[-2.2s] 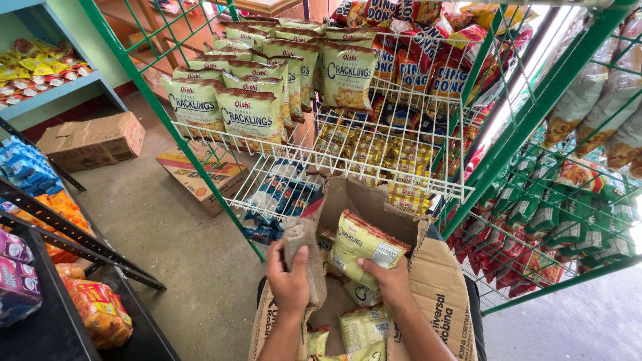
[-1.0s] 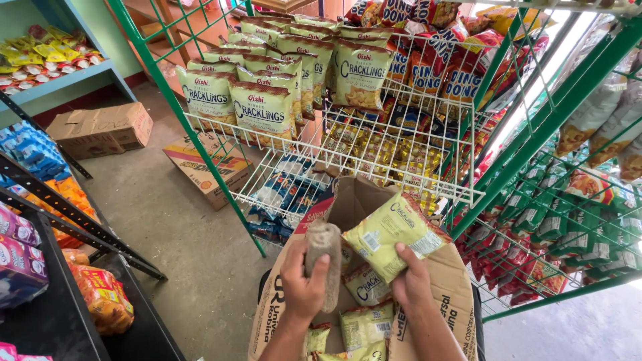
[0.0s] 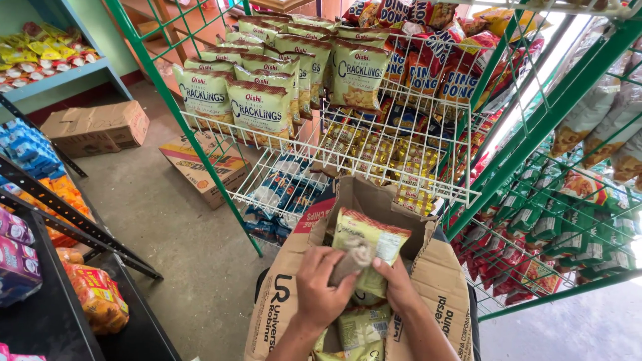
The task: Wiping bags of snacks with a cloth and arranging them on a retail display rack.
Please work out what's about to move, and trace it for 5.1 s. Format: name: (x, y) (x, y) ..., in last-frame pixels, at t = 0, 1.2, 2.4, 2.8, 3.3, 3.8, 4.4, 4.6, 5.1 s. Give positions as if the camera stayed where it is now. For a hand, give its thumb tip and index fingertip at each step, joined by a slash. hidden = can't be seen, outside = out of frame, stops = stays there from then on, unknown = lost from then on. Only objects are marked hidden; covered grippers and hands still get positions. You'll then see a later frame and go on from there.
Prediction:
rolled beige cloth: (350, 265) (316, 256) (327, 253) (311, 262) (322, 254) (354, 278) (377, 291) (384, 296) (356, 279)
pale yellow Cracklings bag: (369, 249) (383, 238) (367, 251) (379, 246) (374, 253) (364, 242) (370, 251) (385, 256) (397, 258)
left hand: (353, 271)/(341, 253) (312, 250)/(306, 231) (337, 260)/(324, 242) (303, 247)/(301, 232) (334, 254)/(327, 232) (350, 277)/(334, 255) (371, 299)/(365, 271) (373, 308)/(377, 282) (358, 305)/(359, 277)
right hand: (378, 259)/(372, 241) (390, 256)/(400, 232) (367, 273)/(368, 248) (395, 256)/(395, 233) (381, 263)/(378, 240) (393, 244)/(376, 228) (394, 244)/(371, 240) (400, 243)/(380, 239) (417, 240)/(386, 225)

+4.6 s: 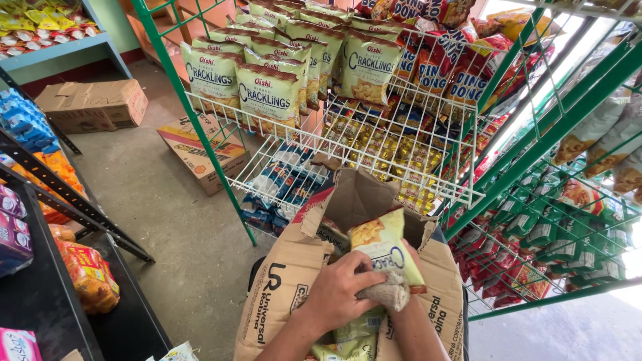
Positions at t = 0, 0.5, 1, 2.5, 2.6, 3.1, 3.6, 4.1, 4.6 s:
rolled beige cloth: (386, 291) (360, 273) (377, 275) (349, 286) (347, 281) (336, 268) (326, 266) (320, 261) (322, 257)
pale yellow Cracklings bag: (386, 252) (400, 254) (384, 263) (387, 272) (386, 270) (373, 254) (373, 257) (367, 257) (367, 255)
left hand: (375, 302)/(381, 277) (361, 298)/(363, 270) (369, 284)/(364, 258) (365, 285)/(361, 259) (360, 277)/(358, 256) (343, 256)/(338, 239) (332, 246)/(332, 235) (320, 234)/(316, 220) (332, 234)/(331, 227)
right hand: (402, 239)/(383, 234) (421, 238)/(390, 221) (390, 245)/(366, 236) (400, 241)/(364, 224) (403, 237)/(365, 226) (372, 260)/(371, 226) (371, 262)/(370, 238) (368, 267)/(368, 241) (364, 262)/(363, 241)

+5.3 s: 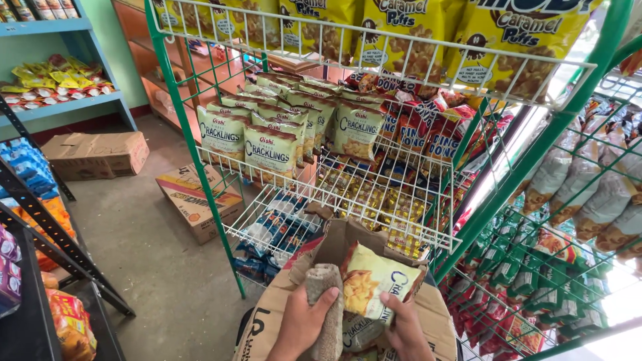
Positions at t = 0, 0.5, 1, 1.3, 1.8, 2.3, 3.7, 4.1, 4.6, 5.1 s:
rolled beige cloth: (325, 309) (317, 307) (323, 306) (316, 306) (309, 304) (328, 299) (330, 321) (333, 318) (336, 315) (343, 332)
pale yellow Cracklings bag: (379, 285) (364, 303) (367, 298) (366, 306) (374, 286) (376, 294) (364, 308) (359, 271) (373, 278) (359, 292)
left hand: (333, 288)/(333, 284) (331, 290)/(324, 281) (337, 296)/(330, 287) (329, 294)/(321, 285) (309, 293)/(308, 278) (335, 302)/(321, 288) (335, 305)/(332, 287) (330, 294)/(328, 279) (343, 309)/(337, 293) (349, 322)/(349, 298)
right hand: (378, 298)/(377, 277) (368, 310)/(366, 285) (372, 307)/(371, 286) (368, 318)/(365, 293) (378, 299)/(379, 279) (371, 309)/(371, 284) (385, 298)/(370, 280) (385, 302)/(366, 271) (387, 288)/(384, 269) (368, 307)/(367, 282)

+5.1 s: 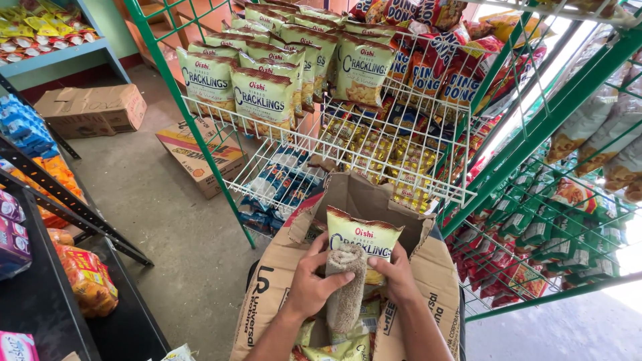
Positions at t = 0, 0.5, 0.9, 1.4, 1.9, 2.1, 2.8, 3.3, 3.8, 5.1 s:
rolled beige cloth: (345, 287) (343, 290) (345, 277) (333, 267) (354, 263) (341, 258) (319, 254) (344, 260) (345, 261) (326, 266)
pale yellow Cracklings bag: (363, 246) (364, 250) (356, 239) (357, 235) (339, 241) (341, 242) (344, 257) (337, 247) (333, 247) (355, 238)
left hand: (352, 276)/(352, 253) (350, 279)/(351, 259) (345, 265)/(345, 249) (332, 257)/(323, 236) (346, 268)/(337, 248) (342, 265)/(334, 241) (327, 250)/(311, 231) (339, 271)/(340, 245) (342, 272)/(339, 247) (327, 251)/(319, 229)
right hand: (372, 259)/(372, 234) (377, 266)/(368, 237) (364, 265)/(364, 232) (366, 259)/(369, 228) (353, 274)/(354, 238) (353, 277)/(356, 236) (345, 281)/(344, 243) (350, 279)/(352, 241) (349, 278)/(349, 244) (358, 263)/(364, 234)

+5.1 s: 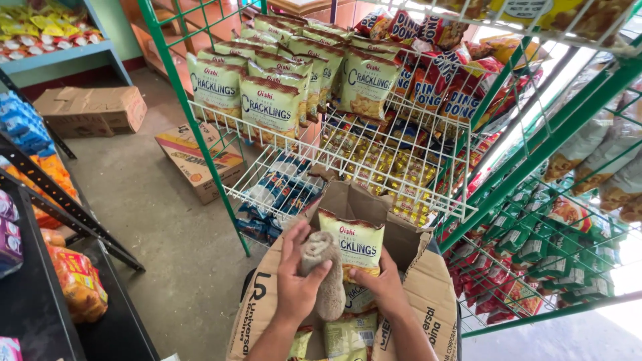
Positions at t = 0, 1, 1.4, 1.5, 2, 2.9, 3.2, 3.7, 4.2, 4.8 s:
rolled beige cloth: (324, 273) (318, 264) (296, 245) (294, 238) (342, 241) (369, 140) stops
pale yellow Cracklings bag: (352, 247) (347, 256) (356, 203) (344, 195) (373, 111) (384, 87) (374, 88) (370, 83) (369, 90) (372, 91)
pale yellow Cracklings bag: (367, 85) (367, 85) (367, 85) (367, 85) (367, 85) (367, 85) (367, 85) (367, 85) (367, 85) (390, 57)
left hand: (325, 258)/(318, 237) (312, 244)/(315, 234) (283, 226)/(281, 213) (281, 221)/(281, 209) (345, 219)/(352, 212) (385, 115)/(375, 114) (381, 120)/(373, 119) (377, 116)/(367, 116) stops
right hand: (355, 271)/(362, 243) (354, 276)/(359, 244) (369, 220)/(369, 198) (359, 205)/(364, 184) (379, 111)/(389, 94) (388, 97)/(391, 91) (379, 99)/(398, 85) (381, 89)/(396, 83) (394, 79)/(408, 73) (391, 96)/(396, 79)

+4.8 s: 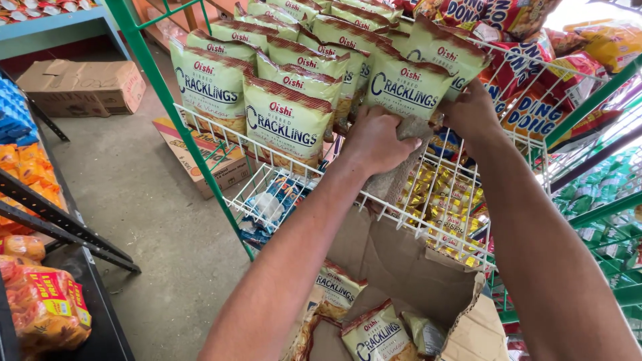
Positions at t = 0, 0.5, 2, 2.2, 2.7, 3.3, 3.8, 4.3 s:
rolled beige cloth: (395, 165) (397, 168) (403, 166) (403, 169) (408, 152) (382, 305) (293, 307) (296, 351)
pale yellow Cracklings bag: (404, 92) (403, 94) (399, 94) (400, 92) (387, 97) stops
pale yellow Cracklings bag: (446, 58) (425, 59) (416, 60) stops
left hand: (418, 144)/(398, 129) (419, 145)/(400, 125) (424, 156)/(407, 132) (421, 158)/(403, 137) (439, 140)/(429, 122) (381, 265)/(384, 254) (310, 286)/(305, 279) (310, 346)/(303, 325)
right hand: (434, 106)/(443, 82) (428, 107)/(430, 83) (436, 89)/(461, 54) (451, 78)/(461, 51) (474, 81)/(487, 55) (451, 279)/(432, 272) (368, 309)/(364, 301) (359, 311)/(357, 303)

